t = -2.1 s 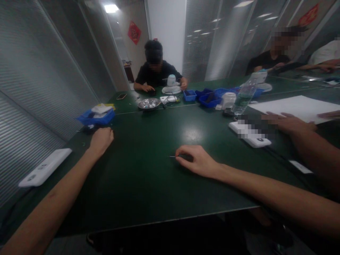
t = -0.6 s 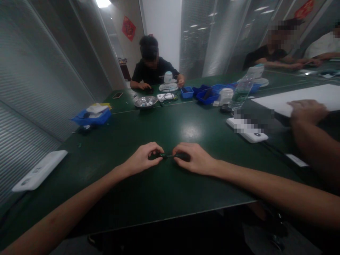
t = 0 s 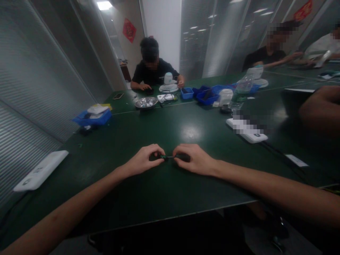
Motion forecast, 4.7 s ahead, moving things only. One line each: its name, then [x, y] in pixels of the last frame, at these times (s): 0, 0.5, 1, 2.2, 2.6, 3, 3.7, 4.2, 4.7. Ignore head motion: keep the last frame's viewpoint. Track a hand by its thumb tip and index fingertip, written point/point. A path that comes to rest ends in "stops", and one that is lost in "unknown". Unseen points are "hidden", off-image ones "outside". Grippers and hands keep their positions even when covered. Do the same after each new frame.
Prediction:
small black part: [164, 157] [164, 160] [167, 158] [110, 135] stops
left hand: [163, 161]/[165, 158] [167, 163]/[167, 160] [163, 166]/[170, 157] [107, 139]/[102, 139] [103, 134]/[101, 132] [103, 132]/[102, 130] [111, 132]/[109, 130] stops

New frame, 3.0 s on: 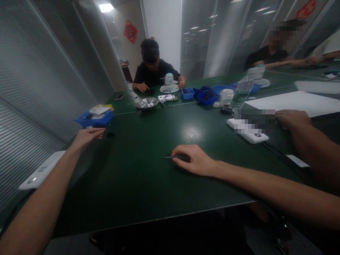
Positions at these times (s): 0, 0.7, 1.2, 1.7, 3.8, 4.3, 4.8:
small black part: [110, 135] [110, 135] [110, 135] [110, 135] [110, 135] [112, 134] [164, 153]
left hand: [104, 133]/[104, 131] [113, 133]/[110, 130] stops

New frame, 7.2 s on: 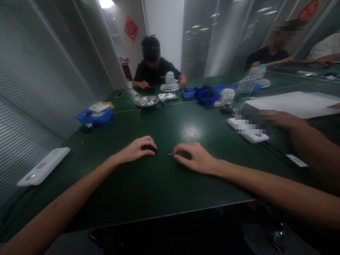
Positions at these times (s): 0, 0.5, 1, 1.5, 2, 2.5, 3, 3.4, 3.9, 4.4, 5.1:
small black part: [156, 151] [115, 132] [114, 132] [114, 132] [114, 132] [114, 132] [114, 132] [115, 132] [115, 132] [146, 142] [167, 158]
left hand: [153, 153]/[157, 150] [114, 135]/[116, 132] [112, 135]/[114, 130] [110, 128]/[108, 126] [113, 129]/[110, 128] [114, 132]/[112, 130] [114, 131]/[113, 130] [114, 134]/[115, 133] [115, 132]/[112, 132] [144, 143]/[143, 142] [165, 161]/[166, 157]

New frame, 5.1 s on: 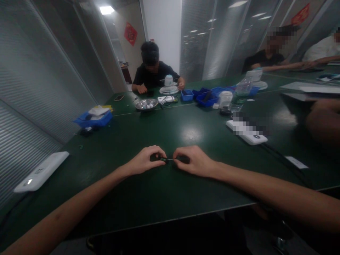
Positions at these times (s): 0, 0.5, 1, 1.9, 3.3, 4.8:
small screwdriver: [174, 159] [172, 157] [179, 151] stops
small black part: [167, 161] [169, 161] [166, 158] [111, 136] [111, 136] [148, 143]
left hand: [165, 164]/[166, 160] [168, 166]/[170, 157] [164, 162]/[170, 154] [103, 134]/[106, 126] [110, 135]/[111, 133] [145, 145]/[147, 145]
right hand: [176, 162]/[174, 161] [175, 160]/[173, 157] [180, 154]/[179, 152] stops

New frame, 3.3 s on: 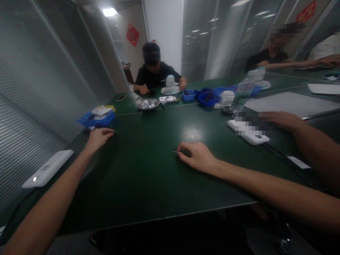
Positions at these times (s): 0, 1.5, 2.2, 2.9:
small screwdriver: [179, 152] [179, 151] [175, 156] [173, 157]
small black part: [114, 135] [149, 142] [166, 156] [166, 158]
left hand: [112, 135]/[113, 132] [146, 144]/[148, 144] [164, 157]/[164, 156] [164, 158]/[165, 155]
right hand: [180, 154]/[179, 152] [180, 154]/[178, 152] [178, 159]/[176, 156] [176, 160]/[174, 157]

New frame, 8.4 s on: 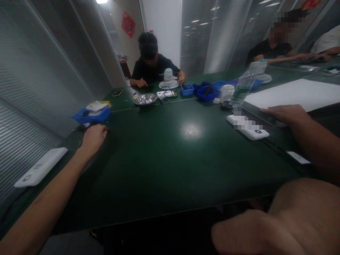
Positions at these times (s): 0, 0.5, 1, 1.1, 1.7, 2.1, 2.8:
small screwdriver: hidden hidden hidden [183, 154] [175, 154] stops
small black part: [107, 130] [107, 130] [107, 131] [114, 132] [166, 156] stops
left hand: [107, 132]/[107, 132] [107, 132]/[106, 131] [108, 132]/[106, 131] [116, 133]/[114, 132] [165, 160]/[166, 155] [165, 160]/[166, 157] [166, 163]/[169, 152]

